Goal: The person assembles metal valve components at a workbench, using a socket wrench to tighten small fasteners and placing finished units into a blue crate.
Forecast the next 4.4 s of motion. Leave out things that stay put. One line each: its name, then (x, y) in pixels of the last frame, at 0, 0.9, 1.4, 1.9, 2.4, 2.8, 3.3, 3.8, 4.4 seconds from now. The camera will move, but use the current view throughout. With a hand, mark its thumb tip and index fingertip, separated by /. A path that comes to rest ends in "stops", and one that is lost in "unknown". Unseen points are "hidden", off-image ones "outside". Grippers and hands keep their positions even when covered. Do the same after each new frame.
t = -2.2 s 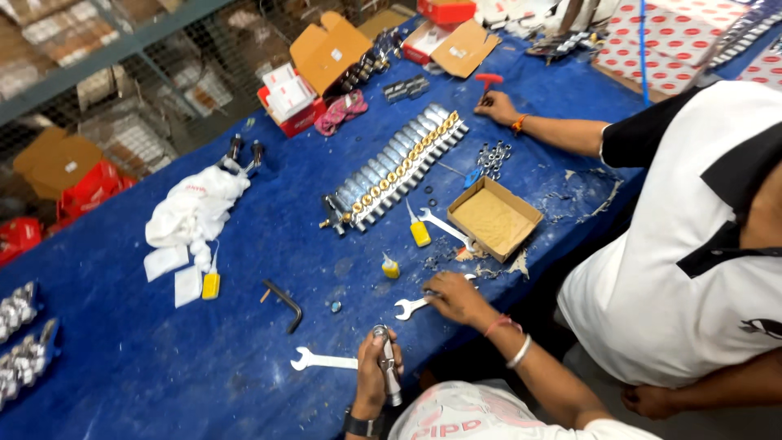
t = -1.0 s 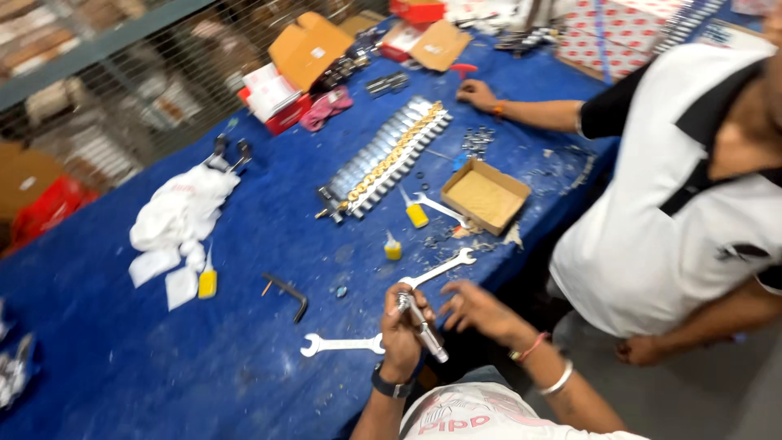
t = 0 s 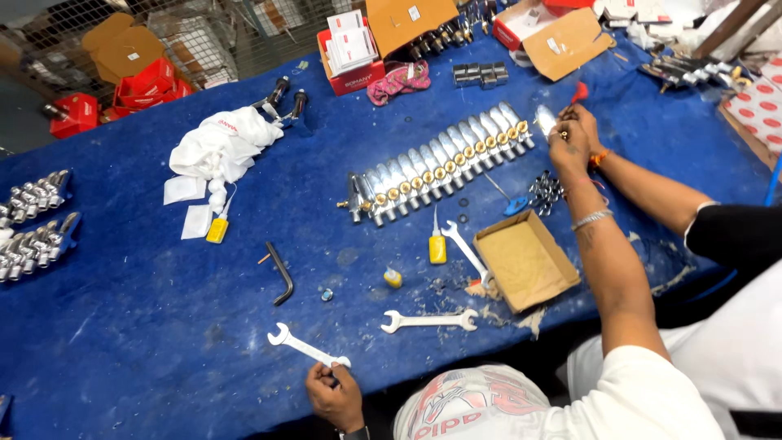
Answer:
chrome tap body: (549, 126) (522, 117) hidden hidden hidden hidden (544, 98) stops
chrome tap body: hidden outside outside outside outside (179, 386) (373, 352) (386, 335) (376, 408)
left hand: (334, 364)/(320, 365) (340, 357)/(324, 358) (307, 377)/(304, 374) outside (12, 411)/outside (173, 380)/(172, 381) (371, 341)/(380, 337) (392, 327)/(400, 322) (390, 408)/(398, 407)
right hand: (549, 120)/(554, 120) (515, 109)/(520, 100) (379, 322)/(379, 318) (310, 373)/(319, 366) (327, 364)/(332, 364) (335, 369)/(338, 368) (481, 200)/(483, 196) (484, 213)/(490, 207) outside

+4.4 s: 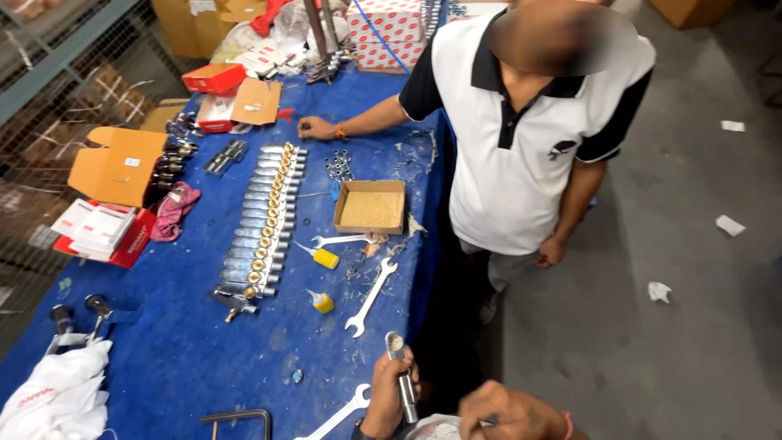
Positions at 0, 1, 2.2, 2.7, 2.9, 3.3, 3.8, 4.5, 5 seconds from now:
chrome tap body: (402, 375) (430, 393) (429, 395) (424, 393) (422, 391) (420, 374) (414, 380) (375, 324) (377, 321)
left hand: (407, 360)/(411, 354) (436, 388)/(445, 380) (435, 390)/(439, 388) (430, 388)/(437, 384) (428, 384)/(437, 373) (427, 363)/(430, 360) (420, 364)/(422, 367) (371, 312)/(373, 308) (372, 308)/(374, 307)
right hand: (472, 437)/(467, 438) (435, 362)/(432, 352) (434, 371)/(429, 361) (429, 372)/(424, 357) (451, 343)/(449, 318) (654, 264)/(621, 250) (584, 272)/(572, 275) (363, 141)/(361, 131) (371, 137)/(367, 144)

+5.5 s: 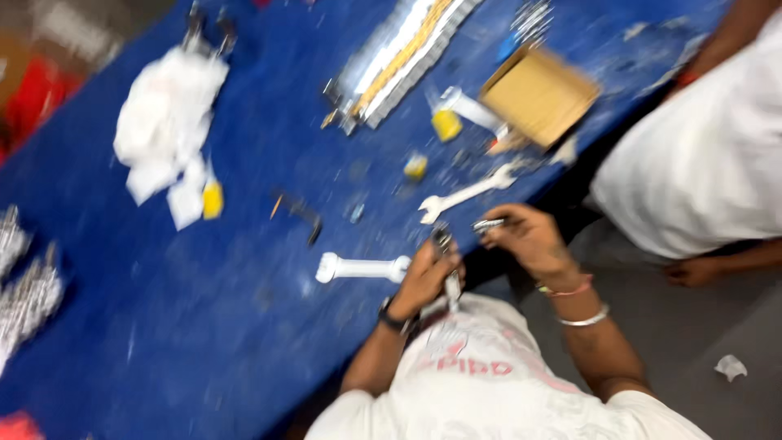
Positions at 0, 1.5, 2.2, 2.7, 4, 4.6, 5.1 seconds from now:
chrome tap body: (447, 263) (415, 283) (431, 279) (427, 279) (362, 331) (338, 341) (331, 318)
silver open-ended wrench: (467, 193) (467, 193) (467, 193) (467, 193) (410, 221) (362, 274) hidden
small chrome nozzle: (489, 225) (425, 270) (442, 272) (436, 271) (349, 315) (333, 333) (323, 312)
left hand: (456, 257)/(455, 248) (443, 303)/(419, 271) (445, 298)/(431, 269) (437, 292)/(427, 270) (362, 325)/(362, 307) (356, 333)/(335, 326) (350, 313)/(328, 302)
right hand: (493, 233)/(487, 220) (434, 278)/(426, 273) (452, 264)/(452, 286) (440, 274)/(442, 287) (401, 240)/(394, 232) (353, 293)/(350, 290) (313, 334)/(319, 341)

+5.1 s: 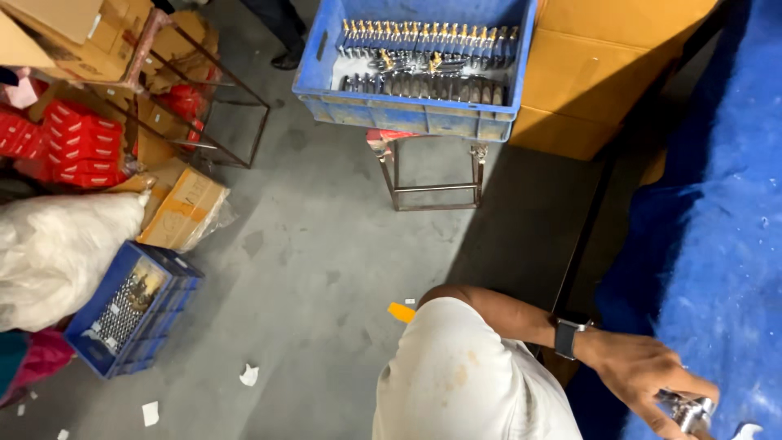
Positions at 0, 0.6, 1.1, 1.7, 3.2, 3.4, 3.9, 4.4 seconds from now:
chrome tap body: (678, 407) (705, 409) (688, 364) outside hidden hidden hidden hidden
small chrome nozzle: (696, 413) (730, 414) (730, 349) outside hidden hidden hidden hidden
left hand: outside/(695, 417) outside/(746, 405) (728, 318)/(737, 380) outside outside (773, 437)/(758, 425) outside outside
right hand: (699, 404)/(675, 385) (693, 394)/(671, 382) outside outside unknown

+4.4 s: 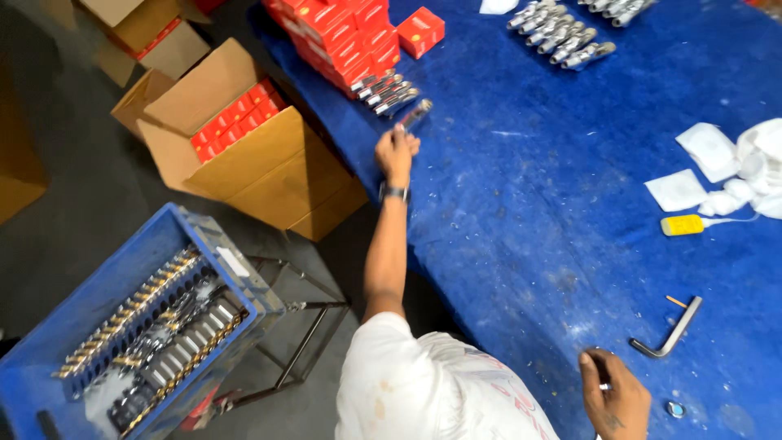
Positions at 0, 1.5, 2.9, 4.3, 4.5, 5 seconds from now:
chrome tap body: (412, 117) outside outside outside outside outside
left hand: (400, 123)/(410, 131) outside outside outside outside outside
right hand: (585, 355)/(592, 351) outside outside outside outside outside

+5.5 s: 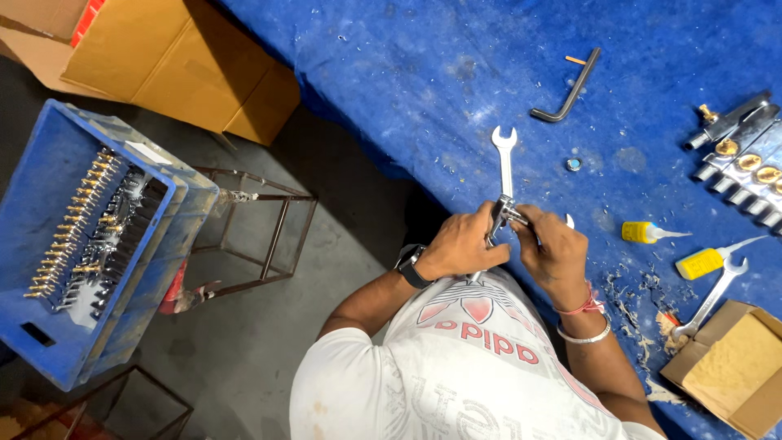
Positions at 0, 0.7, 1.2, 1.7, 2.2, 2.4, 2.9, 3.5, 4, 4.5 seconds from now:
chrome tap body: (491, 235) (490, 230) (512, 221) (485, 223) (494, 222) (495, 223) (501, 227) (512, 213) (511, 211) (482, 202)
small chrome nozzle: (517, 216) (511, 212) (531, 198) (507, 190) (517, 193) (513, 204) (519, 216) (530, 212) (526, 214) (499, 193)
left hand: (506, 248)/(492, 219) (506, 252)/(506, 225) (513, 222)/(497, 203) (504, 236)/(488, 213) (508, 237)/(491, 205) (502, 237)/(488, 206) (499, 225)/(497, 208) (508, 223)/(513, 199) (511, 225)/(518, 193) (495, 221)/(498, 202)
right hand: (513, 221)/(518, 209) (515, 215)/(513, 206) (533, 199)/(526, 207) (502, 196)/(507, 182) (514, 200)/(518, 188) (508, 209)/(511, 198) (529, 201)/(519, 232) (544, 197)/(528, 220) (535, 207)/(525, 216) (510, 417)/(503, 393)

